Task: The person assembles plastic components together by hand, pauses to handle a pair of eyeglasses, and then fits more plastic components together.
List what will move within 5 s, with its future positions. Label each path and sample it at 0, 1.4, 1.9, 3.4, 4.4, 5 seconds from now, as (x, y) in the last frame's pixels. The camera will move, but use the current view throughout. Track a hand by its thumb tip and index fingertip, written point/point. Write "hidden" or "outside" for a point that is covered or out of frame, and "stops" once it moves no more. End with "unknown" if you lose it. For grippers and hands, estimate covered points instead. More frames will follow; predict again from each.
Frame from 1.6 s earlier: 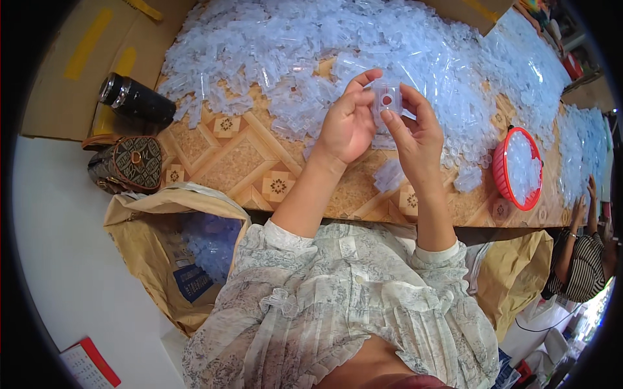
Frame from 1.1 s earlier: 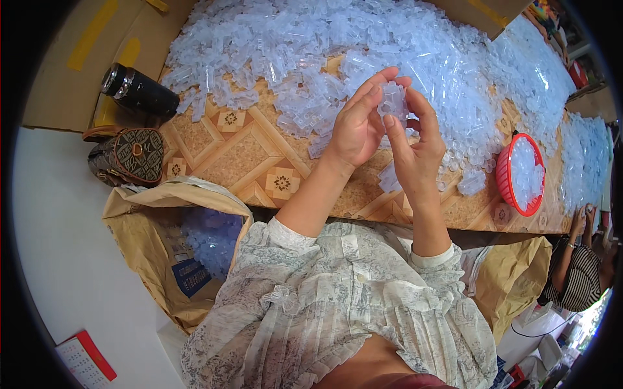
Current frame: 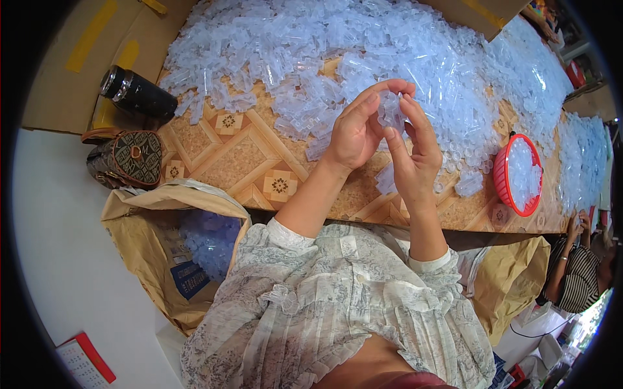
clear plastic housing with round hole: (390, 112) (391, 113) (386, 109) (374, 106) stops
left hand: (374, 93)/(402, 84) (376, 92)/(396, 81) (381, 99)/(385, 83) (363, 94)/(373, 79) (359, 93)/(369, 79) (355, 83)/(379, 82)
right hand: (390, 131)/(403, 104) (388, 128)/(406, 98) (403, 124)/(416, 99) outside outside (417, 160)/(420, 154)

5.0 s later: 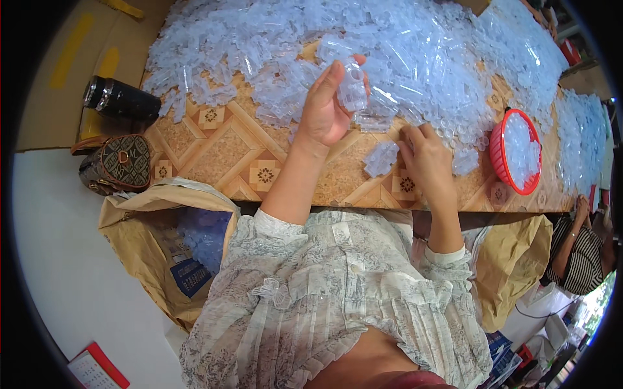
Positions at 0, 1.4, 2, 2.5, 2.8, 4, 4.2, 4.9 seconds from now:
clear plastic housing with round hole: (351, 88) (366, 99) (360, 102) (363, 107) (390, 117) (366, 129) (386, 149) (374, 171)
small bunch of assembled clear plastic parts: (381, 159) (381, 159) (381, 159) (381, 159) (381, 159) (381, 159) (389, 153) (369, 174)
left hand: (331, 64)/(358, 60) (349, 72)/(368, 77) (343, 68)/(370, 83) (345, 75)/(376, 87) (399, 107)/(400, 104) (379, 102)/(386, 98) (401, 164)/(391, 126) (375, 179)/(373, 143)
right hand: (406, 139)/(409, 133) (392, 92)/(384, 81) (375, 92)/(369, 83) (377, 104)/(376, 85) (424, 69)/(375, 81) (447, 96)/(429, 93) (417, 126)/(414, 124) (385, 133)/(382, 137)

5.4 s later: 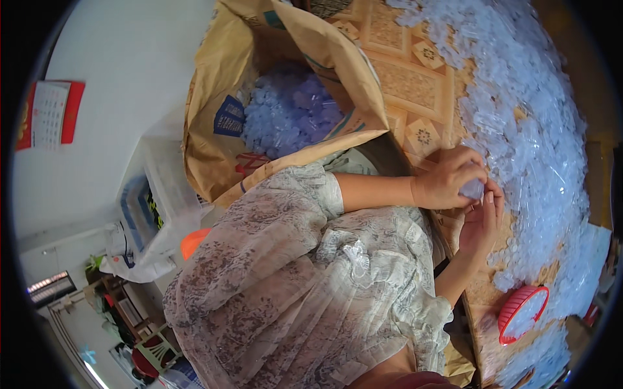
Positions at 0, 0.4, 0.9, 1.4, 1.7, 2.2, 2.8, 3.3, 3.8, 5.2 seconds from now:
clear plastic housing with round hole: (472, 189) (361, 123) hidden hidden hidden hidden hidden hidden hidden hidden
small bunch of assembled clear plastic parts: (472, 190) (361, 125) hidden hidden hidden hidden hidden hidden hidden hidden
clear plastic shell piece: hidden hidden hidden hidden hidden hidden hidden (509, 115) (514, 133) (514, 160)
left hand: (471, 198)/(483, 179) (376, 136)/(367, 103) (437, 134)/(447, 108) (480, 141)/(494, 105) (497, 133)/(506, 110) (495, 156)/(501, 141) (498, 150)/(509, 135) (512, 125)/(510, 117) (517, 138)/(516, 131) (521, 148)/(527, 156)
right hand: (493, 196)/(488, 180) (399, 142)/(377, 109) (448, 153)/(446, 144) (513, 190)/(525, 176) (528, 192)/(539, 180) (510, 241)/(514, 238) (511, 211)/(522, 206) (514, 212)/(528, 207) (514, 217)/(524, 210) (523, 184)/(525, 176)

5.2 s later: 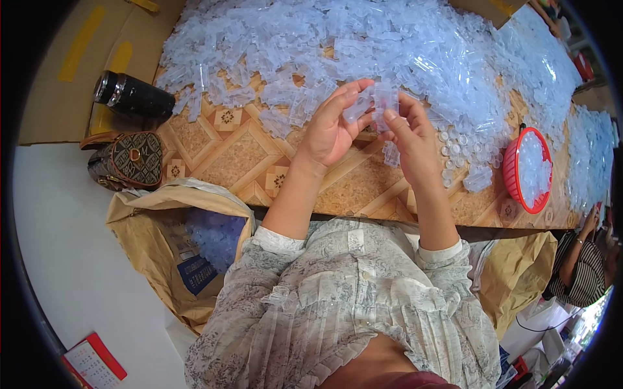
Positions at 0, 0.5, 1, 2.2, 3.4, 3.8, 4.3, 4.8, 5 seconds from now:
clear plastic housing with round hole: hidden hidden hidden (385, 92) (430, 104) (417, 91) (409, 84) (397, 84) (390, 85)
clear plastic shell piece: (358, 105) (347, 95) (350, 94) (361, 92) hidden hidden hidden hidden hidden
left hand: (348, 92)/(368, 82) (331, 86)/(351, 76) (337, 87)/(355, 80) (364, 106)/(353, 67) (376, 65)/(382, 50) (383, 85)/(387, 70) (380, 93)/(374, 69) (382, 89)/(382, 82) (373, 85)/(370, 75)
right hand: (389, 110)/(390, 95) (393, 116)/(399, 97) (407, 87)/(414, 76) (381, 113)/(394, 95) (439, 107)/(436, 97) (429, 96)/(421, 84) (418, 95)/(420, 80) (399, 100)/(410, 81) (392, 103)/(404, 83)

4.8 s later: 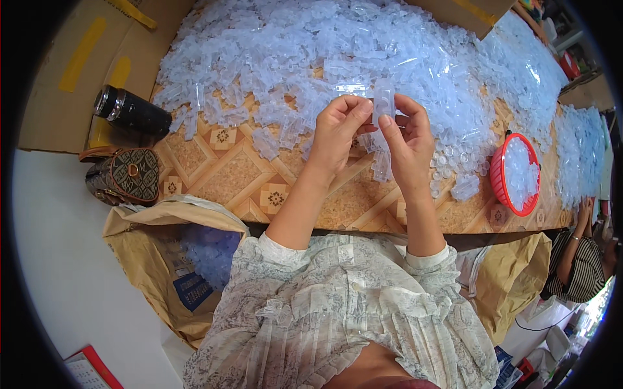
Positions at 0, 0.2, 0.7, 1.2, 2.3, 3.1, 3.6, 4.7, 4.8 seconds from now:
clear plastic housing with round hole: (384, 101) (377, 102) (333, 96) (326, 93) (363, 102) (339, 99) (336, 103) (347, 107) (347, 108)
left hand: (369, 106)/(369, 100) (360, 103)/(357, 93) (315, 90)/(323, 70) (305, 86)/(316, 73) (353, 101)/(354, 84) (324, 92)/(321, 77) (330, 96)/(321, 78) (336, 95)/(333, 79) (334, 94)/(332, 79)
right hand: (385, 117)/(395, 97) (379, 120)/(390, 100) (388, 98)/(395, 88) (341, 77)/(340, 53) (379, 117)/(384, 95) (379, 56)/(380, 41) (377, 78)/(375, 62) (379, 119)/(389, 98) (379, 120)/(388, 99)

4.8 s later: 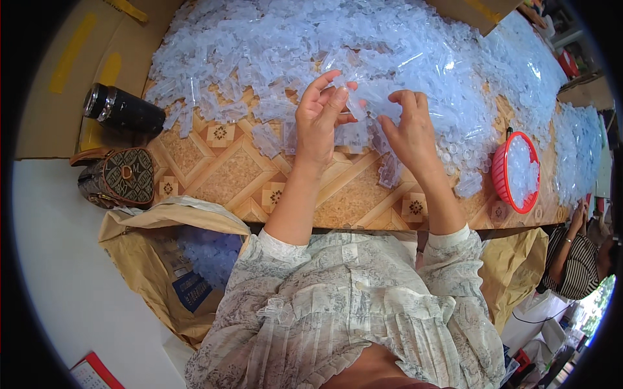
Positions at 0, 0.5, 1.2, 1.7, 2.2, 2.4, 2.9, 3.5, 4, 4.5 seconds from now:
clear plastic housing with round hole: (353, 104) (353, 103) (353, 98) (359, 99) (371, 106) (370, 107) (370, 114) (366, 125) (366, 125) (349, 118)
left hand: (340, 90)/(337, 74) (339, 88)/(339, 73) (337, 86)/(345, 73) (348, 93)/(345, 72) (357, 100)/(361, 78) (356, 103)/(360, 82) (360, 105)/(360, 86) (367, 114)/(367, 98) (345, 100)/(369, 101) (322, 84)/(360, 102)
right hand: (384, 117)/(394, 95) (402, 100)/(406, 88) (376, 87)/(370, 78) (372, 111)/(383, 90) (377, 133)/(387, 94) (374, 131)/(381, 94) (365, 131)/(378, 93) (367, 144)/(380, 110) (433, 150)/(438, 147) (434, 149)/(439, 142)

